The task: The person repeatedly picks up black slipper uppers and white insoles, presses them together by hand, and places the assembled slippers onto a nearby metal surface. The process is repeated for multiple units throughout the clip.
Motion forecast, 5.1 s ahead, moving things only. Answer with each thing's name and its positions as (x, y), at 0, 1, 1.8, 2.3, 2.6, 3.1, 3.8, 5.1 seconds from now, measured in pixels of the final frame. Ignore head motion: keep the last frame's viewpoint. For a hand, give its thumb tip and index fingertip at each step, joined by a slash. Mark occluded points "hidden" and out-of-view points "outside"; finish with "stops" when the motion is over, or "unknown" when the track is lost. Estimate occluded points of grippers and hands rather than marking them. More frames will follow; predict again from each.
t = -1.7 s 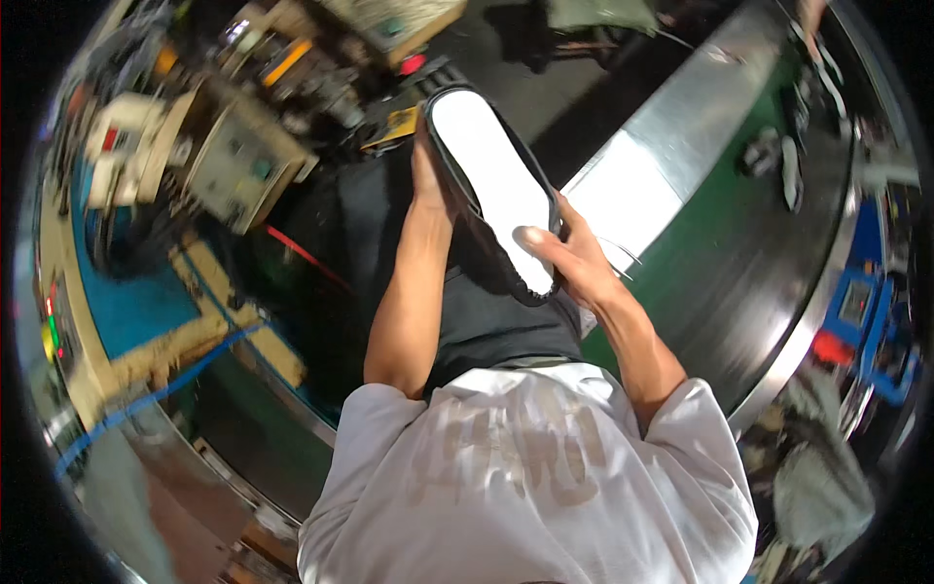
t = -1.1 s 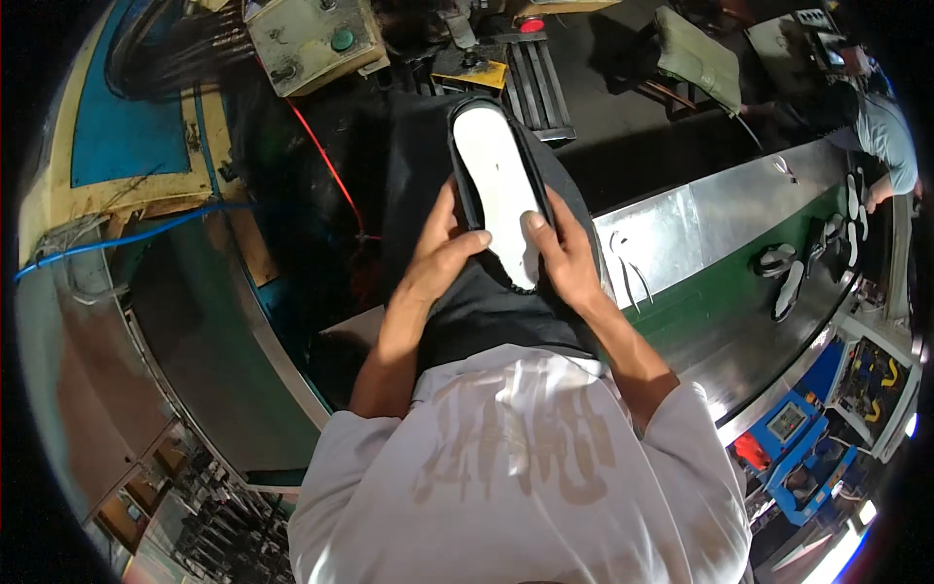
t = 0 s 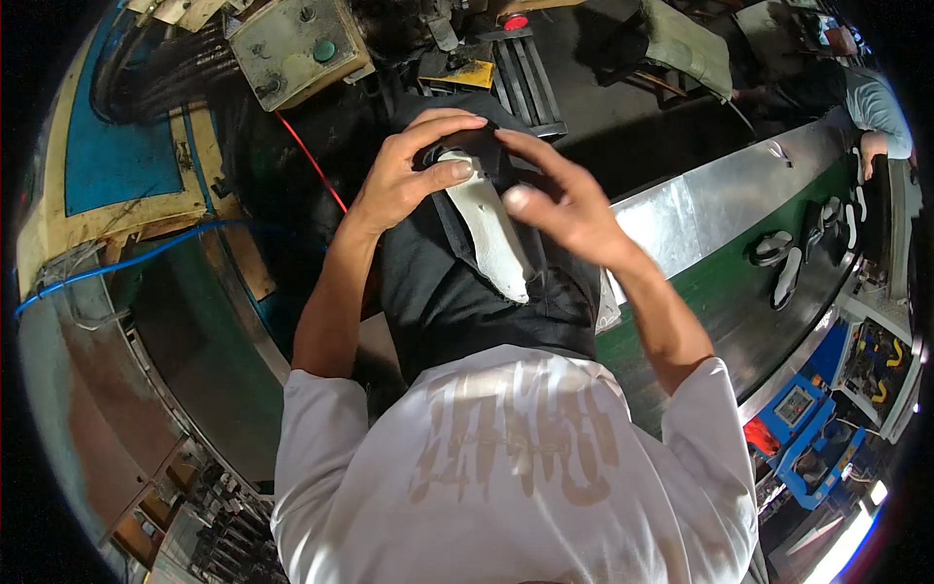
black shoe with white insole: (489, 222) (505, 221) (524, 226) (524, 234) (536, 215) (536, 215) (536, 7) outside
left hand: (469, 175)/(479, 127) (497, 158)/(505, 113) (487, 163)/(493, 138) (500, 168)/(500, 149) (522, 194)/(494, 154) (520, 239)/(495, 198) (459, 95)/(462, 84) (437, 112)/(431, 99)
right hand: (505, 204)/(506, 137) (503, 169)/(498, 131) (513, 169)/(502, 136) (530, 164)/(506, 142) (533, 174)/(545, 145) (542, 271)/(566, 200) (565, 121)/(548, 23) (418, 18)/outside

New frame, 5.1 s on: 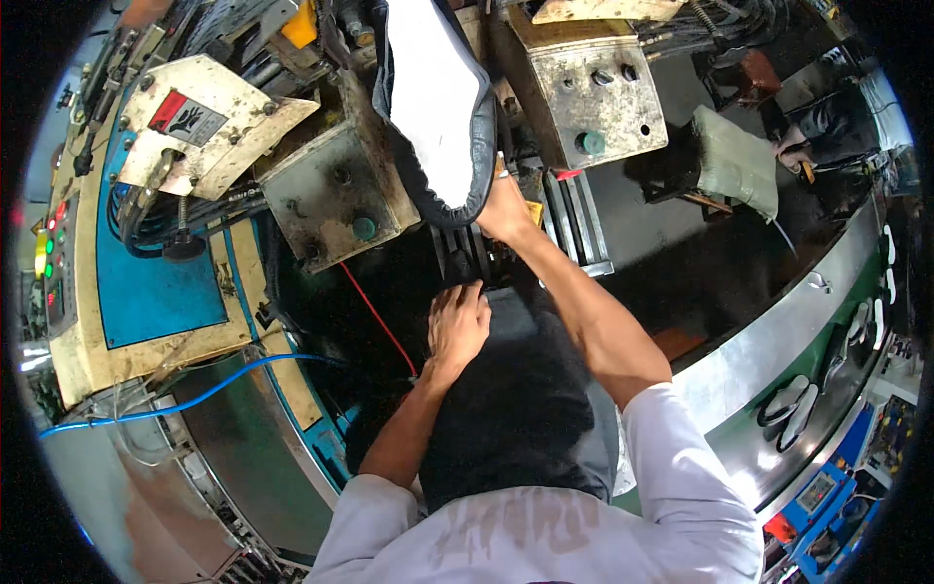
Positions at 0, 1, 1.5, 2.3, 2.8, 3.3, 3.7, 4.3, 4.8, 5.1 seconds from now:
black shoe with white insole: (433, 102) (430, 85) (405, 22) outside outside stops
right hand: (464, 202)/(472, 153) (417, 183)/(415, 97) (388, 115)/(380, 50) (344, 21)/outside (458, 239)/(445, 205) (492, 314)/(493, 299) (490, 311)/(494, 300) (492, 303)/(497, 294) stops

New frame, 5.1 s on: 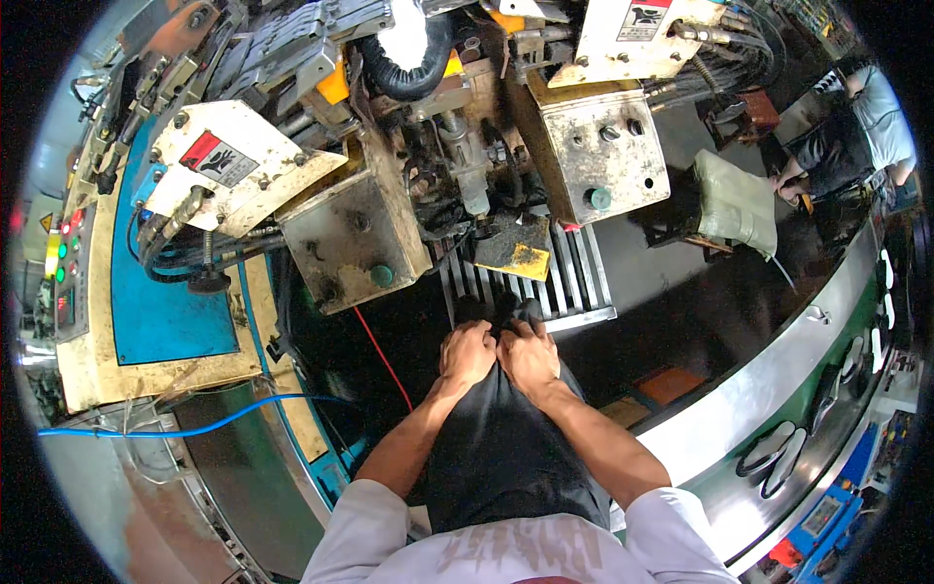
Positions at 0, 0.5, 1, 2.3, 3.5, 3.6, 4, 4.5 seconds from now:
black shoe with white insole: (406, 32) (406, 32) (406, 32) (496, 318) (316, 484) (285, 478) (244, 452) (246, 458)
black shoe with white insole: (766, 448) (766, 448) (766, 448) (766, 448) (766, 448) (766, 448) (766, 448) (746, 452)
left hand: (487, 337)/(486, 327) (487, 339)/(485, 327) (481, 331)/(480, 320) (479, 346)/(451, 251) (351, 458)/(307, 431) (311, 460)/(276, 448) (268, 440)/(248, 426) (310, 406)/(307, 386)
right hand: (501, 345)/(508, 340) (501, 345)/(507, 339) (497, 345)/(502, 341) (565, 278)/(527, 208) (468, 427)/(465, 387) (532, 400)/(532, 370) (714, 414)/(715, 407) (738, 452)/(744, 466)

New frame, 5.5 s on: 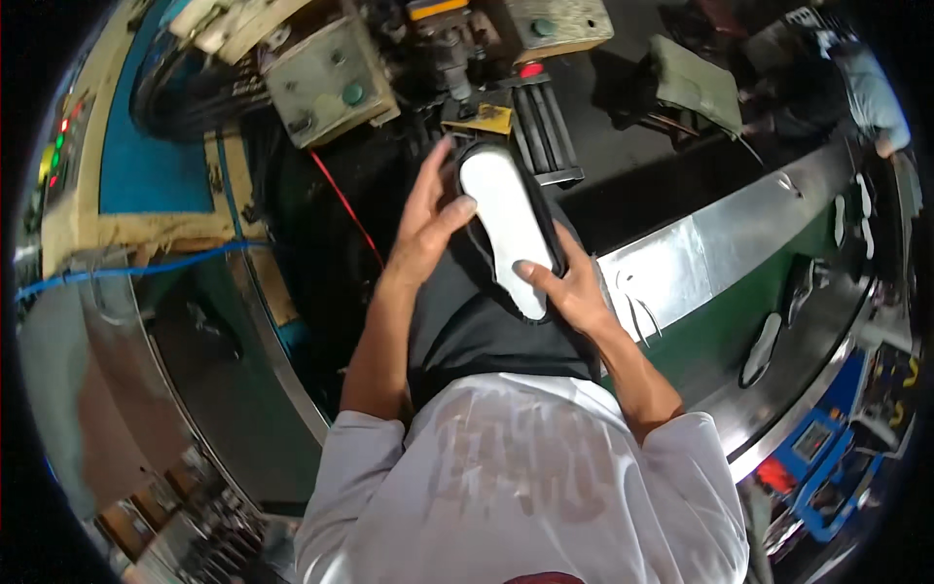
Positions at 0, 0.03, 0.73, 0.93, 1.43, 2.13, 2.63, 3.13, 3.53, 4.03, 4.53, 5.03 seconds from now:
black shoe with white insole: (505, 234) (491, 243) (481, 256) (492, 249) (515, 249) (545, 258) (533, 258) (509, 210) (511, 250) (518, 241) (501, 223) (507, 203)
left hand: (477, 192)/(463, 144) (459, 197)/(449, 151) (468, 211)/(474, 172) (483, 215)/(495, 172) (507, 204)/(518, 174) (504, 184)/(522, 175) (506, 205)/(509, 182) (490, 273)/(484, 152) (523, 289)/(526, 212) (520, 275)/(528, 217) (458, 173)/(455, 138) (484, 170)/(468, 165)
right hand: (524, 267)/(542, 219) (512, 278)/(535, 224) (480, 249)/(494, 186) (501, 212)/(495, 155) (517, 211)/(514, 174) (529, 209)/(531, 182) (530, 202)/(521, 180) (523, 296)/(549, 215) (517, 273)/(528, 212) (514, 265)/(530, 208) (512, 269)/(519, 217) (521, 285)/(519, 218)

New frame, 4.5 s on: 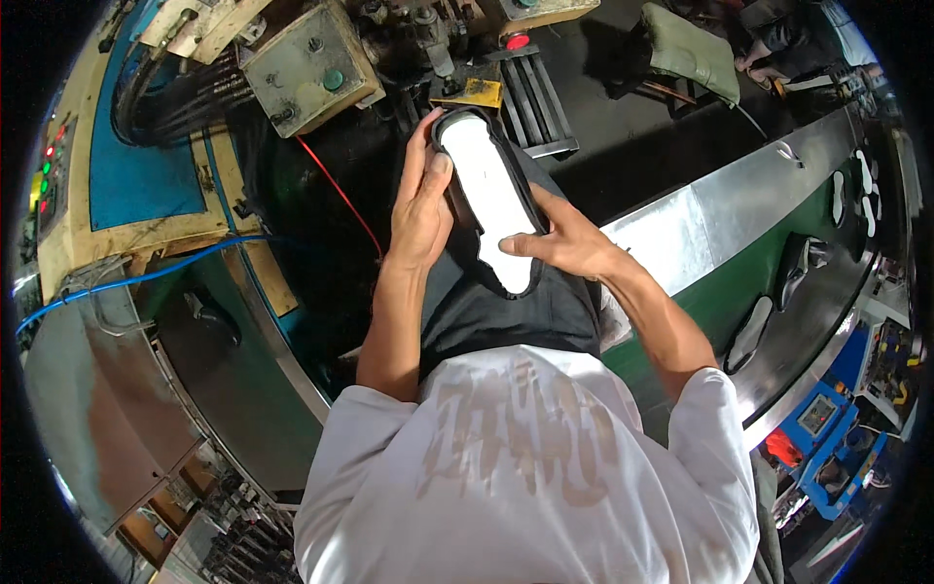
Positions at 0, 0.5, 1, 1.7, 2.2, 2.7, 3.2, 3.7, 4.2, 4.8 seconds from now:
black shoe with white insole: (487, 201) (500, 181) (499, 168) outside outside outside outside outside hidden hidden
black shoe with white insole: (749, 334) (749, 334) (749, 334) (749, 334) (749, 334) (749, 334) (749, 334) (749, 334) (749, 334) (726, 340)
left hand: (443, 152)/(441, 115) (473, 146)/(459, 141) (489, 194)/(482, 164) (453, 155)/(438, 133) (444, 160)/(429, 137) (432, 161)/(422, 141) (440, 160)/(428, 136) (438, 160)/(429, 136) (411, 157)/(407, 138) (451, 154)/(456, 129)
right hand: (504, 247)/(511, 193) (515, 263)/(510, 194) (517, 246)/(499, 183) outside outside outside outside outside (611, 251)/(619, 233) (714, 337)/(735, 346)

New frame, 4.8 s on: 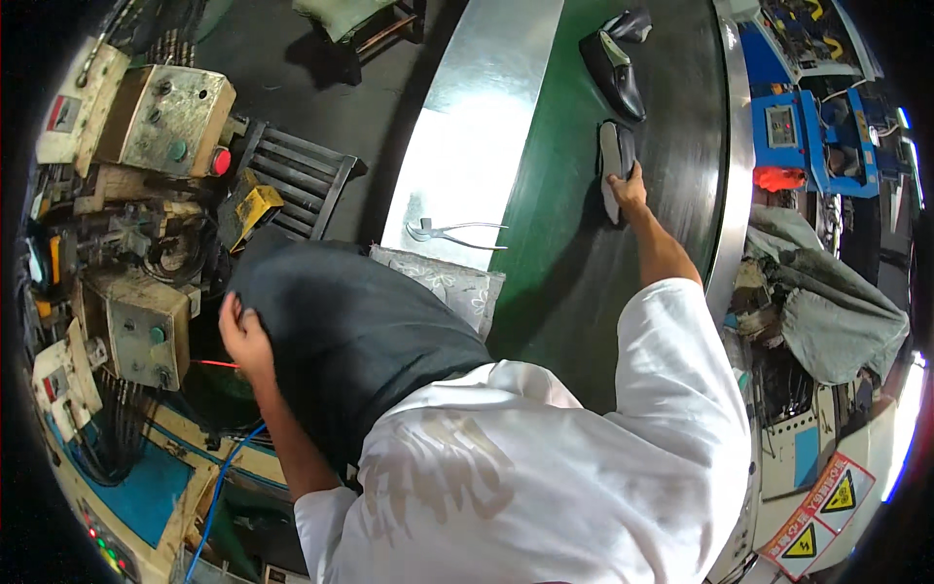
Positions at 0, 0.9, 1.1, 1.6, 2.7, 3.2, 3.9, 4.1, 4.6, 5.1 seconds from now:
black shoe with white insole: hidden hidden hidden hidden hidden hidden hidden (104, 275) (84, 257) (78, 364)
black shoe with white insole: (616, 171) (249, 431) (250, 428) (238, 434) (275, 367) (272, 371) (269, 354) (252, 348) (108, 267) (52, 271)
left hand: (245, 310)/(232, 291) (237, 378)/(222, 346) (240, 379)/(226, 351) (245, 374)/(227, 344) (253, 309)/(255, 286) (272, 317)/(266, 300) (325, 342)/(310, 314) (298, 328)/(301, 298) (73, 263)/(89, 244) (89, 384)/(98, 318)
right hand: (608, 176)/(636, 161) (306, 391)/(290, 337) (264, 380)/(249, 333) (264, 386)/(234, 338) (269, 312)/(266, 286) (264, 308)/(265, 295) (379, 373)/(317, 345) (346, 348)/(290, 324) (224, 272)/(162, 257) (100, 267)/(71, 260)

